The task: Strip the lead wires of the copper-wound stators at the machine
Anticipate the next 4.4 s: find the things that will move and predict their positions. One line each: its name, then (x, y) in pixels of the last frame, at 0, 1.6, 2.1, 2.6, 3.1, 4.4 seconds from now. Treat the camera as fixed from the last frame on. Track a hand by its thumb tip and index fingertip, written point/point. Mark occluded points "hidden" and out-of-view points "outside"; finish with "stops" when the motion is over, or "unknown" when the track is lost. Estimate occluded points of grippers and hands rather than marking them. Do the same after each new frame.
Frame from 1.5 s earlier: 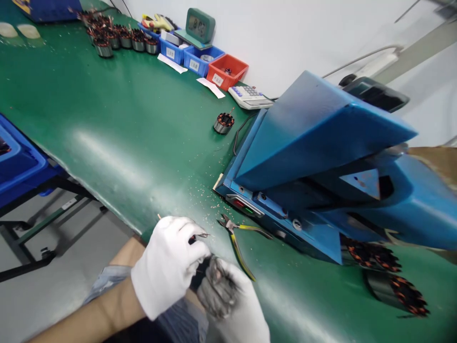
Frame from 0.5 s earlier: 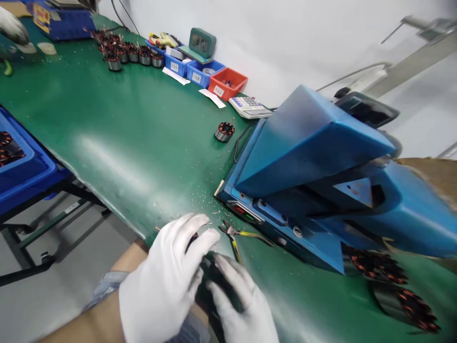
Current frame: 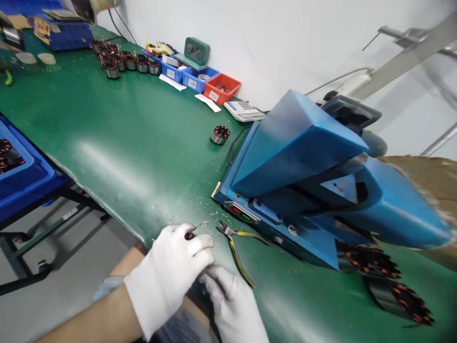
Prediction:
copper-wound stator: (189, 238) (194, 247) (194, 249) (194, 249) (197, 253) (196, 252)
yellow-handled cutting pliers: (236, 240) (236, 240) (236, 240) (236, 240) (236, 240) (238, 291)
left hand: (189, 264)/(206, 261) (199, 263)/(200, 266) (197, 262)/(203, 267) (195, 261)/(201, 268) (201, 266)/(206, 272) (206, 264)/(209, 274)

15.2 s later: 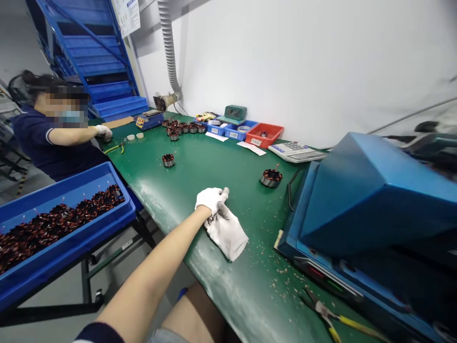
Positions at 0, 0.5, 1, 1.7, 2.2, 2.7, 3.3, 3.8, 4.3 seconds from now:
left hand: (224, 198)/(220, 196) (223, 197)/(219, 195) (205, 209)/(209, 222) outside unknown

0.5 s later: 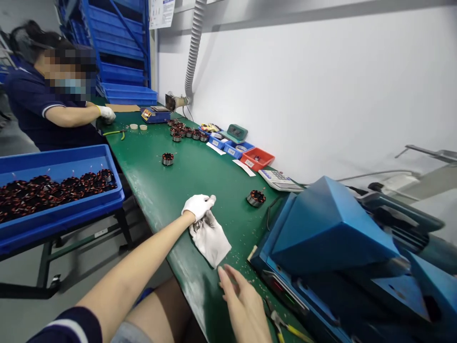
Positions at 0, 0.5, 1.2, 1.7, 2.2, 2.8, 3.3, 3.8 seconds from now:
left hand: (212, 205)/(209, 203) (198, 213)/(197, 226) outside unknown
right hand: (221, 266)/(220, 265) (233, 233)/(218, 225) (174, 254)/(175, 244) (190, 260)/(172, 231) (191, 201)/(186, 199) (201, 159)/(200, 160) (200, 165)/(203, 154) (199, 172)/(204, 158)

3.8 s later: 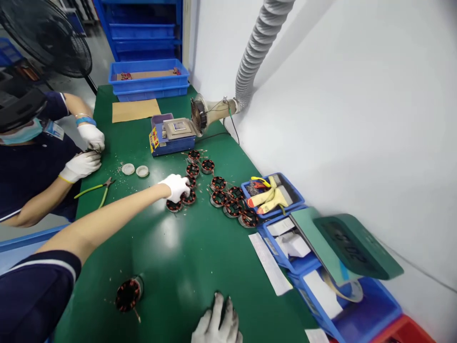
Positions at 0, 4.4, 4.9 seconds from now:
copper-wound stator: (174, 203) outside outside
copper-wound stator: (188, 195) outside outside
left hand: (186, 195)/(188, 190) outside outside

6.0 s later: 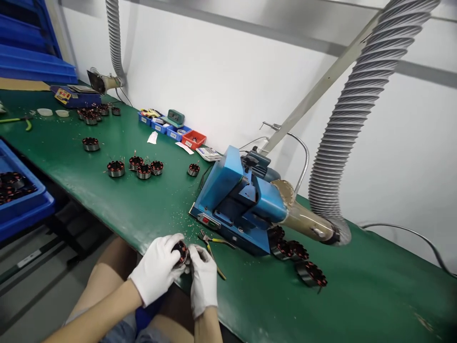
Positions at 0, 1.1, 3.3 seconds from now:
copper-wound stator: (181, 254) (196, 329) (164, 238)
left hand: (178, 265)/(180, 258) (202, 309)/(206, 297) (165, 250)/(163, 236)
right hand: (191, 245)/(192, 249) (289, 291)/(268, 301) unknown

